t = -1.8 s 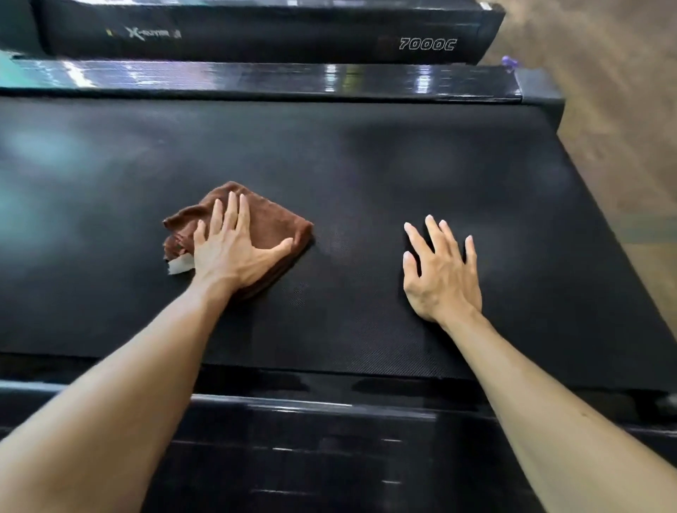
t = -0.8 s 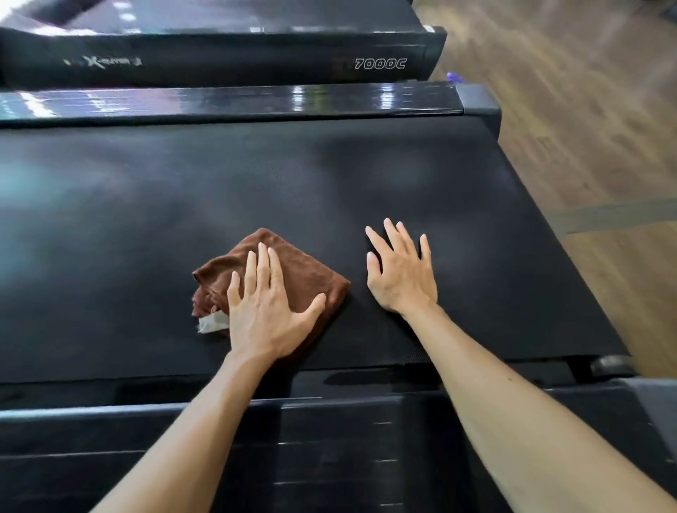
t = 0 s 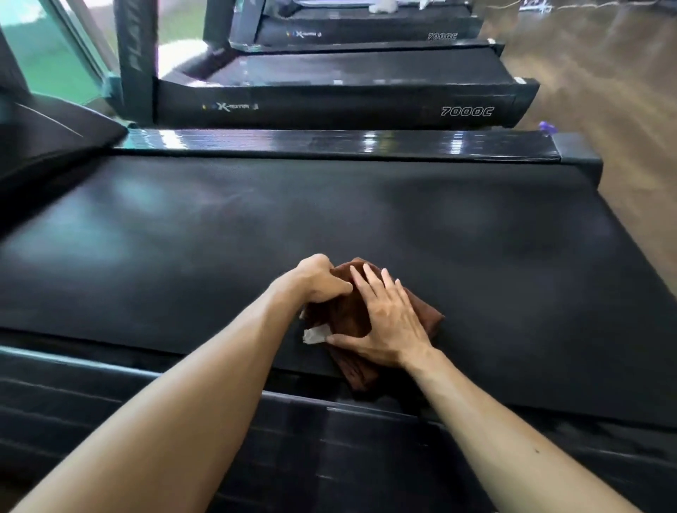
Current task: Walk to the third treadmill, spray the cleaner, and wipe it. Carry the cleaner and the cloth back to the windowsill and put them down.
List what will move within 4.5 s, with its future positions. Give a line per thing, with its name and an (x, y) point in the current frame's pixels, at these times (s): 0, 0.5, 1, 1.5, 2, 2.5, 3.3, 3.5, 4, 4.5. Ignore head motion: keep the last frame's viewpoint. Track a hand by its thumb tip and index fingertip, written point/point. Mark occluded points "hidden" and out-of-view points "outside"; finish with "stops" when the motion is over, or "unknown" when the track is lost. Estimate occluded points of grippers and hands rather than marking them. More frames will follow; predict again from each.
brown cleaning cloth: (362, 320) (330, 295) hidden outside outside outside hidden hidden hidden hidden
purple cleaner spray bottle: hidden outside outside outside outside outside (462, 19) outside hidden hidden
left hand: (344, 287)/(333, 294) (330, 270)/(318, 270) unknown
right hand: (328, 336)/(355, 265) (301, 306)/(322, 259) unknown

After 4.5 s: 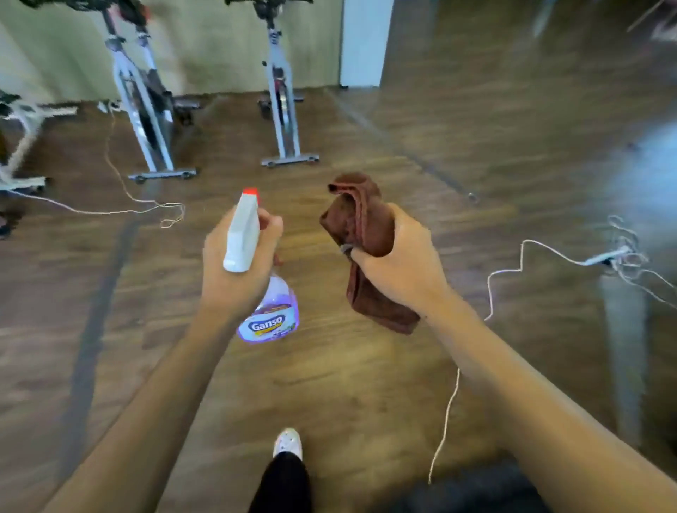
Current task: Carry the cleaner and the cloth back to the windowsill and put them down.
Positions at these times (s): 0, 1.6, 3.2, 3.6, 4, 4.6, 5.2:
brown cleaning cloth: (367, 245) outside outside outside outside hidden hidden
purple cleaner spray bottle: (260, 288) outside hidden hidden hidden hidden hidden
left hand: (277, 220)/(272, 233) outside unknown
right hand: (344, 247)/(362, 217) outside outside unknown

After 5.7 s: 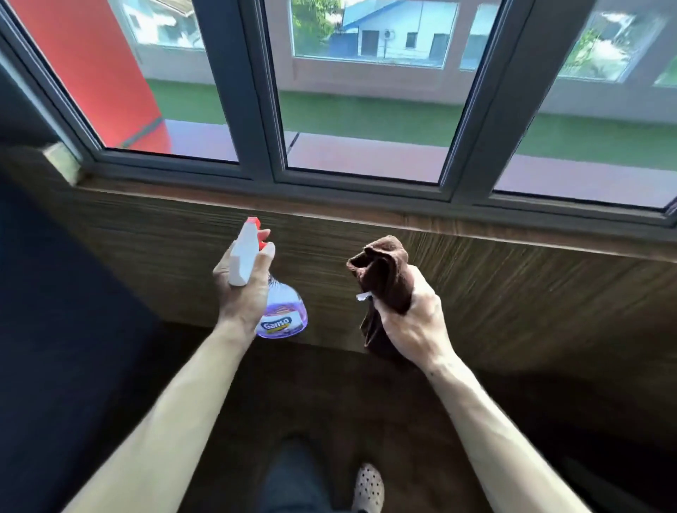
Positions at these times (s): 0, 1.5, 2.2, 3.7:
brown cleaning cloth: (384, 291) (343, 171) (353, 171) (348, 194)
purple cleaner spray bottle: (270, 292) (274, 173) stops
left hand: (269, 244)/(265, 231) (307, 125)/(299, 119) (355, 149)/(349, 142) (318, 179)/(313, 173)
right hand: (377, 295)/(386, 279) (337, 172)/(344, 159) (338, 197)/(359, 152) (368, 200)/(376, 209)

